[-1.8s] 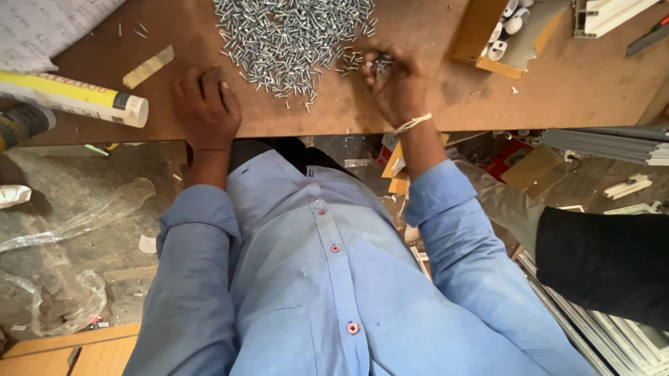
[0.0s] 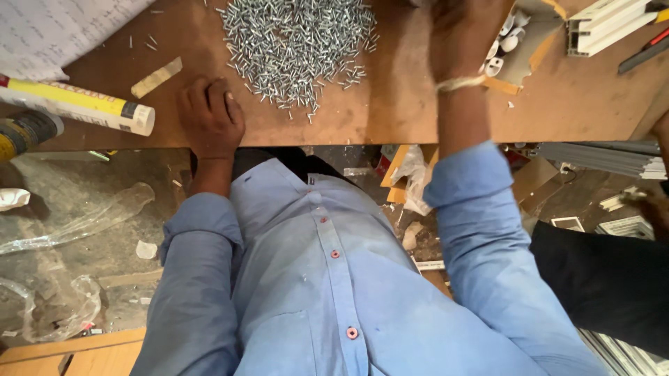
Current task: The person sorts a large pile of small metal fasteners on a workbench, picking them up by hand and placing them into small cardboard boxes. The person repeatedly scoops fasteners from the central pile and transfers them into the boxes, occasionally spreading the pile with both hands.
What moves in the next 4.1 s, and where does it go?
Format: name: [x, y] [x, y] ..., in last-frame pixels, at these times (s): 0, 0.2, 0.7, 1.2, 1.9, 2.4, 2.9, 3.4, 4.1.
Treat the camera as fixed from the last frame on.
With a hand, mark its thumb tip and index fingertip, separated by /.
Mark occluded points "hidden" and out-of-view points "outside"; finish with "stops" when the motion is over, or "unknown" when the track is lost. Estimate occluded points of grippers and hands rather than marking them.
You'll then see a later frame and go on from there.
small handful of silver screws: hidden hidden [366, 32] [413, 47] [378, 73] [340, 101] [337, 92] [337, 100] [341, 90]
right hand: outside [337, 58]/[356, 12] [347, 37]/[350, 13] [428, 2]/[421, 31] [378, 37]/[381, 46] [339, 77]/[324, 74] [340, 75]/[328, 68] [335, 76]/[327, 71] [343, 72]/[333, 60]

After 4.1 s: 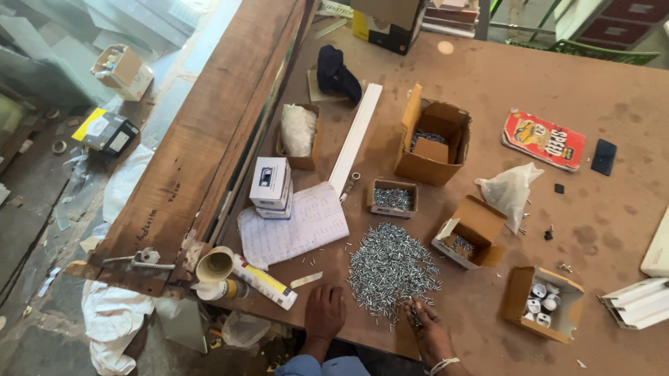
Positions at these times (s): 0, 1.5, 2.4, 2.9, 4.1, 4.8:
small handful of silver screws: [416, 317] [423, 322] [473, 261] [471, 263] [487, 259] [483, 256]
right hand: [418, 303]/[411, 296] [428, 302]/[420, 304] [480, 249]/[476, 243] [476, 252]/[473, 245] [489, 246]/[486, 240] [495, 243]/[490, 242]

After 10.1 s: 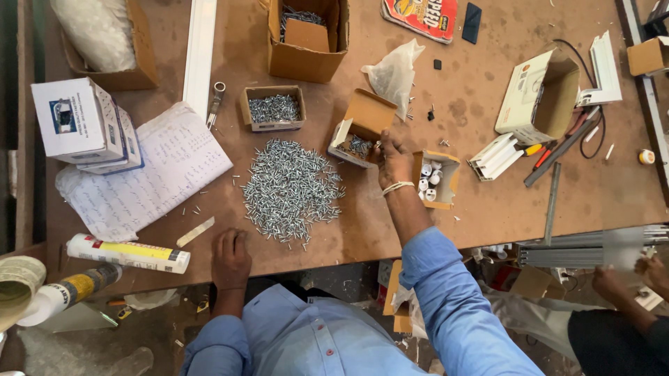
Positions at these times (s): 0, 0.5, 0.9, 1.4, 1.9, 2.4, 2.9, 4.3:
left hand: [240, 240]/[243, 233] [239, 241]/[244, 234] [240, 240]/[243, 232] [243, 238]/[242, 231] [232, 237]/[229, 234] [349, 162]/[348, 153] [318, 199]/[304, 166] [266, 150]/[275, 163]
right hand: [386, 131]/[386, 136] [381, 151]/[381, 129] [385, 145]/[384, 119] [404, 178]/[404, 175] [373, 210]/[375, 210] stops

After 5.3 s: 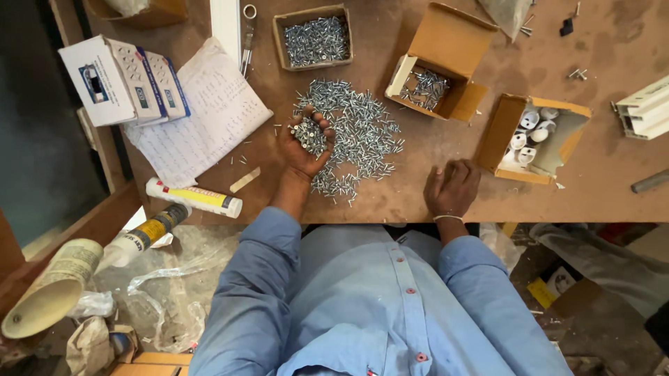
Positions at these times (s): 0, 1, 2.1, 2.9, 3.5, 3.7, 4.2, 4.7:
large handful of silver screws: [309, 135] [332, 161] [348, 176] [332, 173] [338, 175] [335, 175] [344, 170] [350, 173]
left hand: [297, 116]/[307, 110] [326, 140]/[359, 127] [344, 146]/[373, 140] [330, 146]/[361, 144] [337, 152]/[369, 148] [335, 154]/[366, 147] [342, 149]/[366, 144] [349, 148]/[380, 143]
right hand: [438, 167]/[452, 162] [433, 176]/[437, 174] [319, 200]/[332, 133] [345, 174]/[356, 137] [376, 148]/[367, 149] [371, 151]/[360, 149] [387, 175]/[386, 148] [402, 161]/[401, 143]

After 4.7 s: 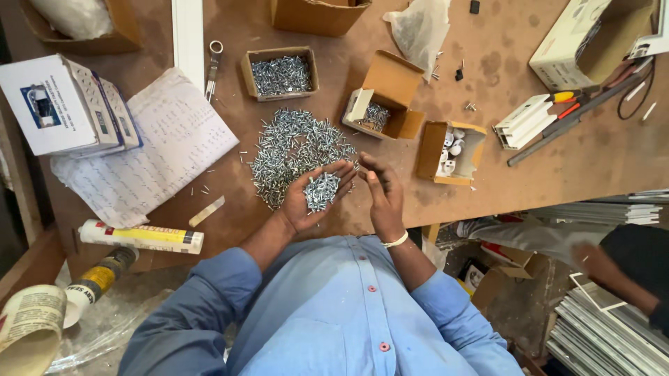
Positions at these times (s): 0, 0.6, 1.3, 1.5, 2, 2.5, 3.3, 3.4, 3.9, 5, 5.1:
large handful of silver screws: [321, 191] [320, 198] [319, 199] [318, 198] [309, 206] [309, 202] [314, 205] [317, 206] [315, 207] [326, 200] [326, 202]
left hand: [319, 168]/[345, 161] [320, 173]/[349, 164] [316, 180]/[342, 173] [317, 178]/[343, 172] [307, 187]/[332, 181] [306, 183]/[331, 177] [318, 175]/[346, 176] [317, 175]/[346, 176] [322, 179]/[350, 178] [327, 178]/[347, 180] [326, 179]/[342, 181]
right hand: [369, 174]/[366, 159] [318, 215]/[322, 183] [363, 194]/[361, 189] [361, 181]/[358, 193] [416, 118]/[408, 109] [424, 102]/[423, 93] [325, 221]/[317, 199] [327, 223]/[319, 195] [326, 216]/[316, 203] [376, 184]/[370, 190] [367, 171]/[369, 192]

